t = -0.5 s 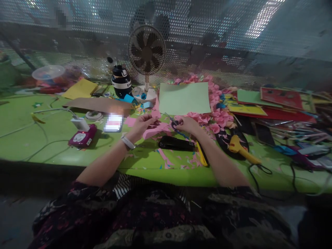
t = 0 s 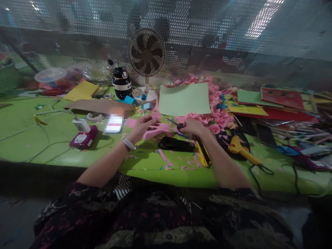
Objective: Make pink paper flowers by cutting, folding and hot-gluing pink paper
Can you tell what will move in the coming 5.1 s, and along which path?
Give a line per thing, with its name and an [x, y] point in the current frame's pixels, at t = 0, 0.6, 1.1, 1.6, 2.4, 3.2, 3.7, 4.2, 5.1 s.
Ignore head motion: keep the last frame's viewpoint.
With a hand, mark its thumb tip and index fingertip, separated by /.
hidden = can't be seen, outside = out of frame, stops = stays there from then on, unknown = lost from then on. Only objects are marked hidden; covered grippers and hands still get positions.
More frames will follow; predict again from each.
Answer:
dark-handled scissors: [176, 124] [173, 118] [167, 121] [167, 122] [167, 122] [168, 122] [168, 123] [168, 122] [171, 120]
left hand: [159, 119]/[157, 120] [157, 116]/[157, 118] [156, 115]/[154, 117] [157, 116]/[155, 118] [157, 116]/[155, 119] [158, 117]/[156, 119] [157, 116]/[157, 119] [157, 116]/[156, 119] [152, 111]/[153, 117]
right hand: [182, 131]/[185, 132] [173, 125]/[177, 121] [166, 129]/[171, 127] [166, 130]/[170, 129] [165, 129]/[171, 129] [166, 129]/[172, 130] [166, 129]/[173, 130] [166, 129]/[173, 130] [167, 124]/[174, 126]

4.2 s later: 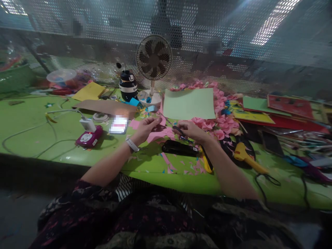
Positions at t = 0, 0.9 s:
left hand: [162, 119]/[161, 121] [157, 113]/[158, 120]

